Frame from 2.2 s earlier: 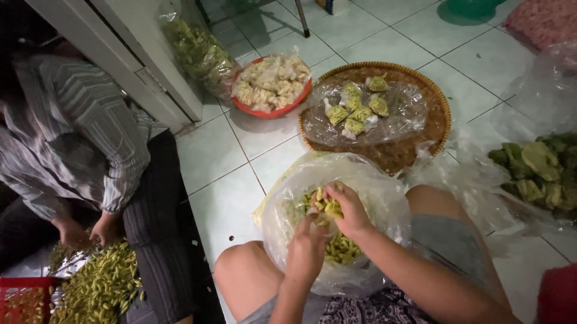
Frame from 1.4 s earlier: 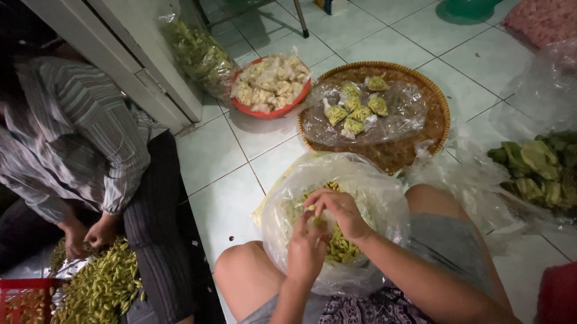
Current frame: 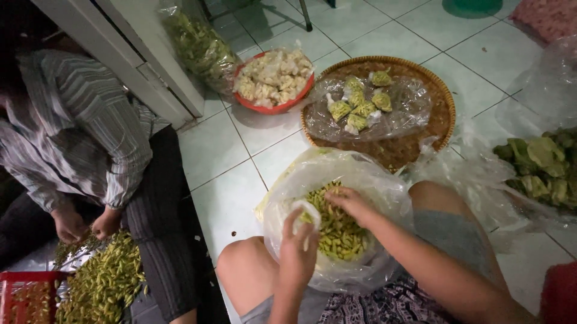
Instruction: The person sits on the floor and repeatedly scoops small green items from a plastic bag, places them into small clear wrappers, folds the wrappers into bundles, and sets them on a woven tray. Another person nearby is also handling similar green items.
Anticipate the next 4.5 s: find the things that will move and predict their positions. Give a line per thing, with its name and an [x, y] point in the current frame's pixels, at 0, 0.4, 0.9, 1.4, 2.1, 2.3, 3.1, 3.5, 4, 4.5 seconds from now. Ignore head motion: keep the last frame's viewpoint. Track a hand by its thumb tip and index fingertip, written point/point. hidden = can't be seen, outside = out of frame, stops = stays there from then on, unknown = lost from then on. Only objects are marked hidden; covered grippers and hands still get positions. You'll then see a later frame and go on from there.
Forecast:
small clear bag of green chilies: [306, 217] [324, 219] [317, 222] [317, 223] [311, 215] [306, 213] [316, 222] [316, 218] [329, 226] [330, 227]
handful of green chilies: hidden [347, 195] [325, 216] hidden hidden hidden hidden hidden hidden hidden
left hand: [315, 231]/[316, 226] [331, 233]/[330, 229] [324, 236]/[328, 231] [327, 235]/[329, 228] [313, 227]/[315, 225] [310, 225]/[311, 225] [320, 232]/[324, 227] [322, 228]/[321, 220] [326, 220]/[313, 193] [347, 232]/[348, 236]
right hand: [325, 195]/[325, 201] [341, 177]/[341, 182] [317, 198]/[314, 207] [317, 199]/[311, 210] [346, 228]/[322, 208] [339, 241]/[326, 227] [320, 223]/[308, 220] [332, 214]/[318, 214] [326, 216]/[330, 221] [323, 194]/[318, 200]

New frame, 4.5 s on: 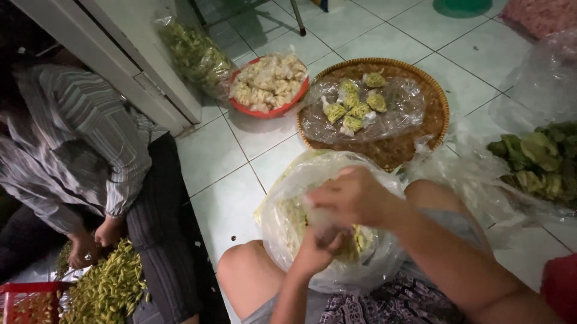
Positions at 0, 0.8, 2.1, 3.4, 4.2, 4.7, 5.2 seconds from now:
small clear bag of green chilies: [326, 229] [335, 283] [343, 248] [330, 242] [333, 242] [401, 264] [406, 89]
left hand: [344, 234]/[345, 238] [344, 251]/[346, 273] [337, 246]/[332, 243] [327, 238]/[324, 234] [330, 241]/[331, 243] [315, 242]/[311, 232] [311, 251]/[314, 249]
right hand: [318, 197]/[313, 204] [374, 197]/[364, 193] [346, 237]/[345, 237] [331, 236]/[327, 231] [333, 230]/[333, 220] [381, 237]/[371, 232] [422, 106]/[431, 101]

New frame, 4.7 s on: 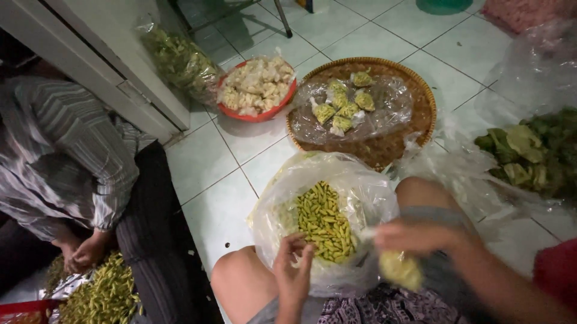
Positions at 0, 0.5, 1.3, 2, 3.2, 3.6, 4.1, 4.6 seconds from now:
small clear bag of green chilies: [398, 266] [393, 91] stops
small clear bag of green chilies: hidden hidden [384, 151] [336, 229] [343, 247] [338, 249] [349, 237] [354, 242]
left hand: [311, 246]/[306, 237] [307, 255]/[310, 253] [335, 252]/[336, 243] [280, 240]/[282, 238] [337, 253]/[333, 256] [344, 252]/[334, 262] [351, 257]/[350, 258] [352, 256]/[352, 251]
right hand: [377, 238]/[367, 233] [412, 104]/[420, 98] [407, 173]/[408, 172] [396, 210]/[392, 205] [344, 244]/[351, 241] [345, 247]/[358, 244] [347, 224]/[354, 228] [347, 225]/[349, 228]

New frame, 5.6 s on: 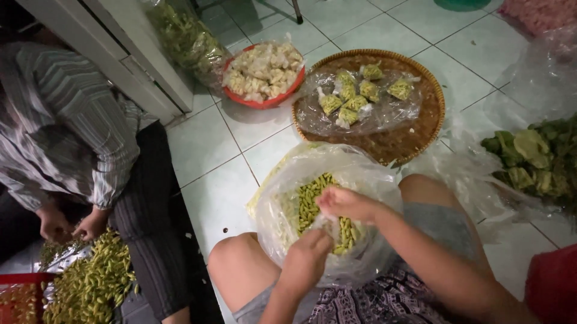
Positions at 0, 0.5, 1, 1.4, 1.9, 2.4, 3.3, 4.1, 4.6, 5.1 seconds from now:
small clear bag of green chilies: [325, 223] [307, 208] [310, 216] [318, 218] [320, 217] [319, 215] [313, 218] [307, 207] [313, 216] [318, 214]
handful of green chilies: hidden hidden hidden [349, 201] [331, 204] [324, 211] hidden hidden hidden hidden
left hand: [325, 244]/[328, 245] [299, 233]/[312, 222] [297, 240]/[312, 227] [308, 241]/[323, 227] [327, 228]/[325, 232] [325, 227]/[325, 229] [324, 227]/[323, 228] [316, 221]/[316, 216] [312, 235]/[320, 225] [320, 227]/[325, 224]
right hand: [324, 213]/[322, 207] [318, 178]/[344, 182] [331, 201]/[336, 206] [344, 198]/[341, 188] [330, 185]/[328, 191] [317, 193]/[315, 200] [327, 199]/[319, 206] [331, 210]/[333, 207] [339, 217]/[327, 213] [337, 181]/[332, 191]

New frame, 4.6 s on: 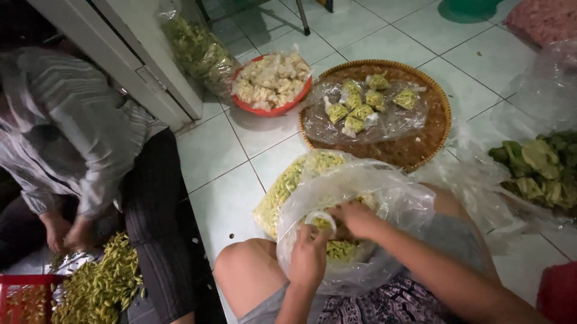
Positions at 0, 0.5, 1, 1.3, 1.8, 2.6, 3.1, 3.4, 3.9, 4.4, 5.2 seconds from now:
small clear bag of green chilies: [319, 224] [324, 222] [329, 220] [326, 222] [325, 223] [314, 218] [319, 224] [323, 222] [318, 223] [317, 221] [321, 210]
handful of green chilies: hidden [351, 206] [338, 202] [333, 214] hidden hidden hidden hidden hidden hidden hidden
handful of green chilies: hidden hidden hidden hidden hidden hidden hidden [344, 206] [327, 213] [321, 216] hidden
left hand: [318, 243]/[326, 233] [326, 235]/[331, 232] [334, 235]/[335, 233] [332, 235]/[334, 231] [329, 235]/[335, 234] [321, 230]/[320, 228] [326, 240]/[325, 241] [332, 235]/[331, 239] [328, 235]/[325, 234] [325, 239]/[322, 235] [319, 230]/[321, 230]
right hand: [345, 225]/[333, 221] [343, 189]/[338, 199] [343, 186]/[339, 185] [333, 194]/[330, 204] [328, 204]/[321, 211] [333, 224]/[325, 203] [333, 206]/[338, 200] [346, 187]/[340, 192] [326, 190]/[324, 203] [327, 190]/[323, 205] [330, 203]/[340, 212]

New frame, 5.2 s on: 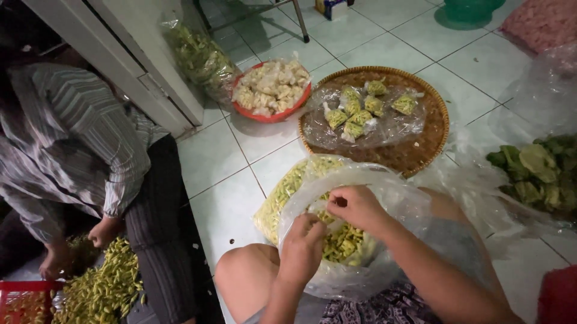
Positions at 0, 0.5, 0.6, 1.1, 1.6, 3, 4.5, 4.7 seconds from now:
small clear bag of green chilies: [320, 212] [331, 227] [331, 226] [350, 298] [336, 303] [353, 234] [344, 255] [344, 257]
left hand: [318, 232]/[320, 232] [336, 216]/[328, 209] [347, 231]/[321, 203] [367, 284]/[371, 295] [354, 284]/[358, 296] [342, 238]/[361, 249] [334, 243]/[340, 243] [336, 245]/[343, 241]
right hand: [329, 205]/[339, 214] [331, 226]/[330, 221] [330, 227]/[333, 223] [366, 236]/[352, 237] [417, 168]/[410, 166] [347, 271]/[351, 267] [337, 249]/[333, 238] [339, 247]/[333, 236]

